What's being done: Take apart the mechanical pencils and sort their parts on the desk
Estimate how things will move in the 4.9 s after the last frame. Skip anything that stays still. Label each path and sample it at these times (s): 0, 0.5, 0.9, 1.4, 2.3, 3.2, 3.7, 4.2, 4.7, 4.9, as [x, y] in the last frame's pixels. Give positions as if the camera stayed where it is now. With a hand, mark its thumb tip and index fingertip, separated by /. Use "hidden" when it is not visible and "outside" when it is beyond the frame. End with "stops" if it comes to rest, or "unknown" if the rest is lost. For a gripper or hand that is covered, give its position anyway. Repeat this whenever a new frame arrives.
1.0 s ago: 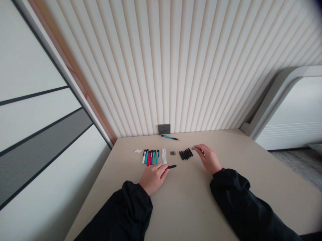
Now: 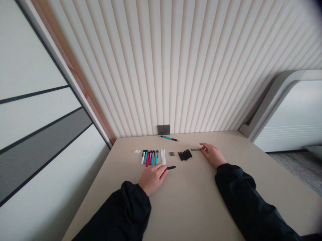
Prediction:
black pencil grip: [172, 167] [172, 168] [172, 169] [172, 170] [173, 172] [173, 170] [173, 170] [174, 170] [178, 163] [180, 161]
right hand: [203, 150]/[200, 144] [177, 164]/[176, 167] [174, 169]/[175, 173] [174, 172]/[174, 173] [174, 172]/[177, 176] [176, 171]/[175, 171] [175, 172]/[174, 171] [177, 171]/[175, 171] [180, 164]/[179, 163] [183, 160]/[181, 160]

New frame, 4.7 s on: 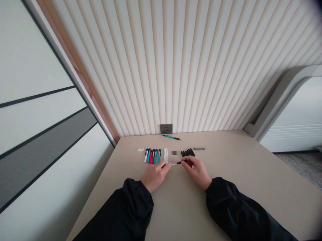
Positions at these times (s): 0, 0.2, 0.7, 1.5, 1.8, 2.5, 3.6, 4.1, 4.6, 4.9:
black pencil grip: [181, 162] [183, 160] [184, 159] [182, 159] [181, 155] [181, 153] hidden hidden hidden hidden
thin white refill tube: [174, 164] [172, 163] [171, 163] [168, 160] [169, 161] [169, 160] [164, 156] stops
small metal spring: hidden hidden [178, 160] [175, 157] [175, 158] [176, 158] [171, 152] stops
left hand: [166, 168]/[172, 163] [166, 166]/[167, 166] [165, 166]/[166, 168] [164, 165]/[164, 167] [164, 165]/[164, 167] [164, 165]/[164, 167] [159, 162]/[160, 164] stops
right hand: [182, 162]/[181, 161] [185, 158]/[184, 158] [186, 158]/[185, 159] [181, 166]/[180, 164] [181, 161]/[180, 160] [181, 158]/[181, 157] [173, 155]/[173, 157] [170, 153]/[172, 155] [174, 151]/[173, 150] [178, 150]/[173, 147]

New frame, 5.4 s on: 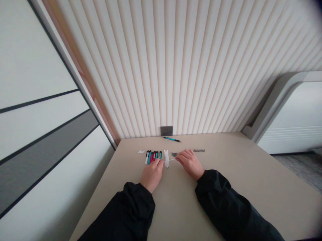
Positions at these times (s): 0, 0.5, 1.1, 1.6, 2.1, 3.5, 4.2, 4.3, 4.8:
red pencil barrel with black top: hidden hidden hidden hidden hidden [166, 160] [172, 163] [172, 163] [178, 157]
left hand: [161, 165]/[163, 164] [160, 164]/[162, 163] [163, 166]/[165, 167] [163, 166]/[165, 166] [163, 166]/[165, 166] [163, 161]/[164, 156] [171, 168]/[173, 165] stops
right hand: [177, 158]/[176, 159] [176, 159]/[177, 163] [172, 164]/[171, 164] [172, 166]/[169, 165] [171, 166]/[168, 165] [174, 162]/[173, 162] [174, 161]/[172, 160] [175, 161]/[172, 160] [180, 155]/[178, 155]

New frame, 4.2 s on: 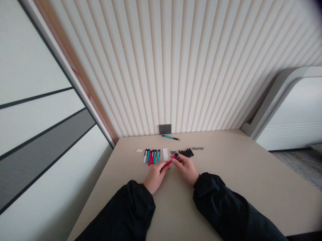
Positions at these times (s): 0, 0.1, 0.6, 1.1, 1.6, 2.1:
red pencil barrel with black top: [170, 161] [170, 161] [176, 155] [175, 159] [172, 160] [166, 154]
left hand: [169, 166]/[172, 164] [170, 167]/[172, 163] [168, 166]/[171, 163] [166, 165]/[170, 163] [153, 158]/[157, 155] [160, 165]/[164, 159]
right hand: [173, 160]/[170, 159] [173, 159]/[170, 159] [178, 154]/[176, 154] [175, 157]/[174, 153] [172, 159]/[171, 154] [166, 150]/[166, 149]

